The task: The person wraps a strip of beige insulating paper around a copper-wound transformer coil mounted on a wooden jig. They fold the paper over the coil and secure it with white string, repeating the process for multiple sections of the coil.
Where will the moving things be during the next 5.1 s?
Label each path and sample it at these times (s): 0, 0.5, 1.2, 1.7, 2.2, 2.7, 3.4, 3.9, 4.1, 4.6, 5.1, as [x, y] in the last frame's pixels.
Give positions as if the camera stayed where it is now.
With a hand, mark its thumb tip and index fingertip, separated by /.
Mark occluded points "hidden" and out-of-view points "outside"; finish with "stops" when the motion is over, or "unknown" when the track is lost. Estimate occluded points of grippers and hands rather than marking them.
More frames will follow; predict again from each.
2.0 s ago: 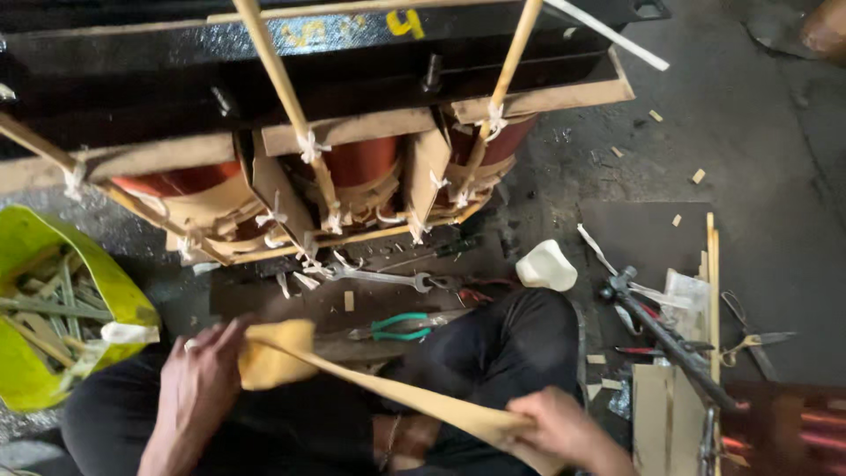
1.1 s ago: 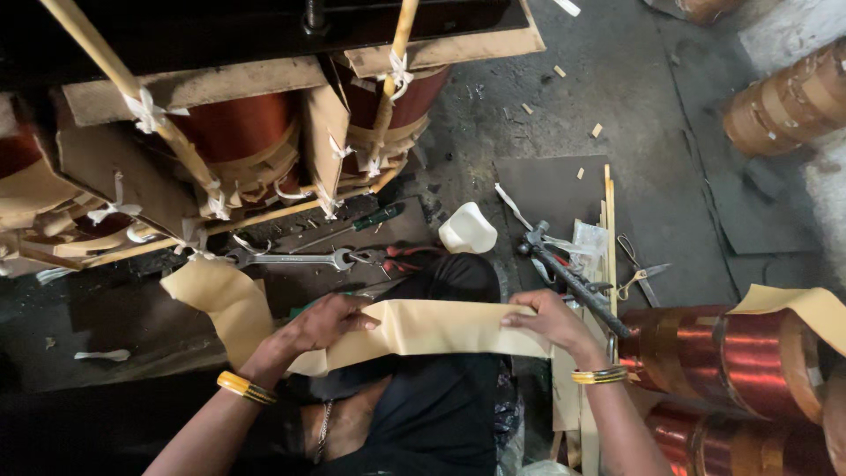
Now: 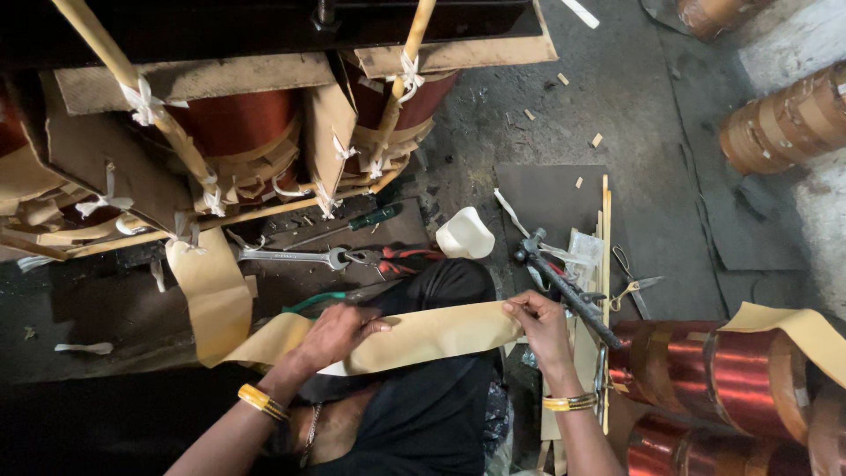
long beige paper strip: [278, 338] [231, 321] stops
short beige paper piece: hidden [453, 328] [455, 320] [463, 329] [463, 333] [463, 329] [318, 329] [223, 395] [209, 407] [183, 403] [121, 439]
left hand: [385, 330]/[375, 323] [364, 316]/[331, 267] [401, 314]/[402, 306] [396, 318]/[416, 317] [412, 320]/[418, 324] [435, 327]/[439, 321] [268, 365]/[275, 348] [189, 475]/[222, 405] [178, 427]/[207, 408] [137, 353]/[162, 342] [101, 364]/[130, 339]
right hand: [506, 306]/[505, 309] [516, 315]/[516, 319] [513, 330]/[514, 311] [529, 343]/[527, 333] [534, 332]/[521, 332] [503, 321]/[502, 316] [481, 241]/[474, 221] [447, 231]/[435, 232] [433, 224]/[433, 222] [386, 236]/[390, 205] [119, 364]/[42, 373]

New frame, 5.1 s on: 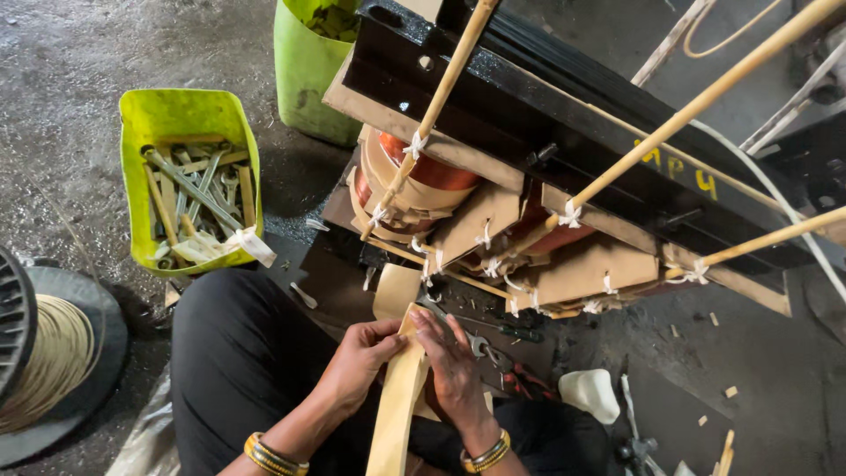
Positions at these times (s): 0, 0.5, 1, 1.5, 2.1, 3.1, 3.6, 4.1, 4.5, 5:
short beige paper piece: [399, 394] [364, 335] [370, 302] [374, 297] [404, 301] [414, 290] [412, 287] [419, 216] [416, 210] [390, 244]
left hand: [407, 336]/[422, 330] [385, 285]/[387, 265] [419, 236]/[425, 225] [412, 236]/[411, 236] [399, 272]/[423, 247] [406, 254]/[419, 241] [399, 254]/[412, 235] [408, 227]/[406, 231] [389, 233]/[395, 228] [391, 249]/[392, 238]
right hand: [433, 346]/[419, 326] [402, 285]/[398, 285] [423, 257]/[414, 244] [407, 257]/[406, 249] [410, 270]/[403, 270] [413, 274]/[408, 278] [414, 257]/[402, 259] [403, 249]/[408, 224] [395, 240]/[394, 225] [396, 239]/[398, 225]

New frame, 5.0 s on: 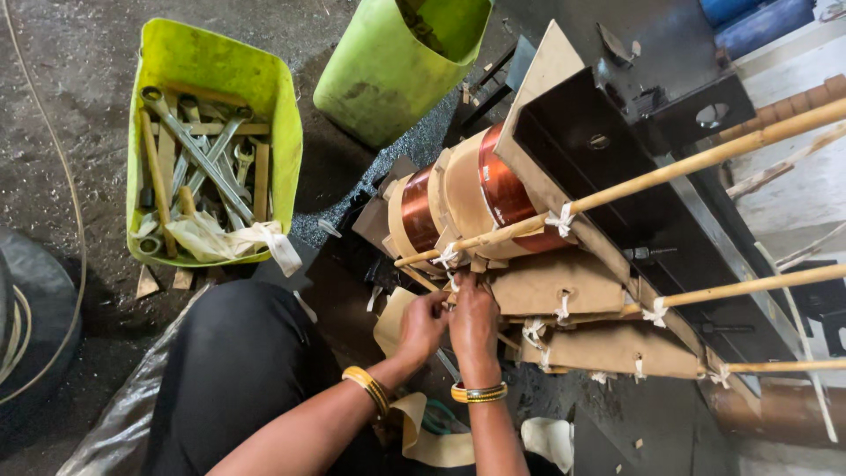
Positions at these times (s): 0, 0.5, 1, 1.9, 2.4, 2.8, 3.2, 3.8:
short beige paper piece: [452, 299] [450, 339] [459, 297] [461, 278] [446, 298] [448, 298] [443, 302] [447, 307]
left hand: [455, 306]/[454, 292] [458, 315]/[440, 322] [455, 289]/[459, 286] [456, 272]/[456, 284] [445, 299]/[448, 281] [453, 303]/[445, 287] [448, 315]/[433, 311] [457, 283]/[449, 297]
right hand: [460, 294]/[464, 279] [476, 319]/[473, 282] [469, 294]/[476, 275] [461, 300]/[469, 279] [455, 297]/[456, 277] [445, 299]/[453, 278] [453, 307]/[460, 288] [466, 306]/[459, 285]

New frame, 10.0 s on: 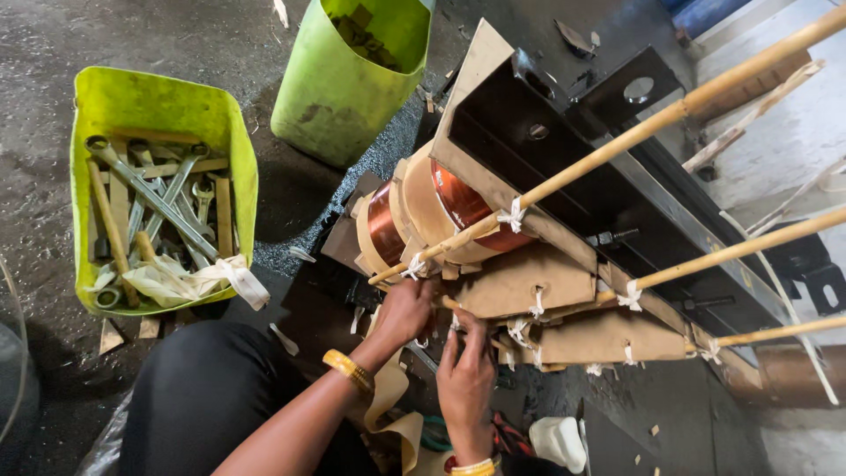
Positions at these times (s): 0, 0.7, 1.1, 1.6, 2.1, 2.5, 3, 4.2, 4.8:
long beige paper strip: [386, 410] [389, 442] [399, 459] [437, 474] outside outside outside stops
left hand: [431, 283]/[431, 294] [392, 434]/[411, 409] [409, 444]/[411, 437] [412, 440]/[410, 429] outside [463, 474]/outside outside outside outside
right hand: [451, 330]/[459, 309] [424, 326]/[420, 302] outside/[447, 460] outside outside outside outside outside outside

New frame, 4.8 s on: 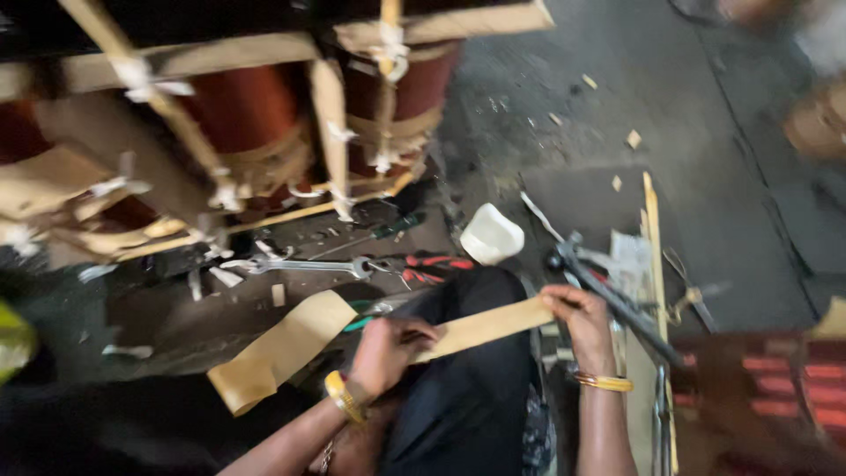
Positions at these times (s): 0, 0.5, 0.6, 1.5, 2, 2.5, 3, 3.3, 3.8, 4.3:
short beige paper piece: [486, 327] outside outside [202, 348] [121, 344] [128, 309] [115, 311] [90, 253] [93, 262] [119, 289]
left hand: [425, 344]/[430, 332] outside outside [181, 286]/[202, 285] [127, 288]/[142, 270] [109, 237]/[111, 213] [102, 241]/[107, 231] [105, 255]/[113, 257] [90, 265]/[101, 268] [82, 235]/[105, 240]
right hand: [554, 296]/[550, 288] [474, 243]/[477, 237] [474, 250]/[476, 237] [236, 350]/[226, 271] [94, 317]/[56, 272] [83, 238]/[69, 211] [78, 241]/[67, 233] [77, 250]/[68, 242] [84, 241]/[75, 236] [80, 248]/[68, 230]

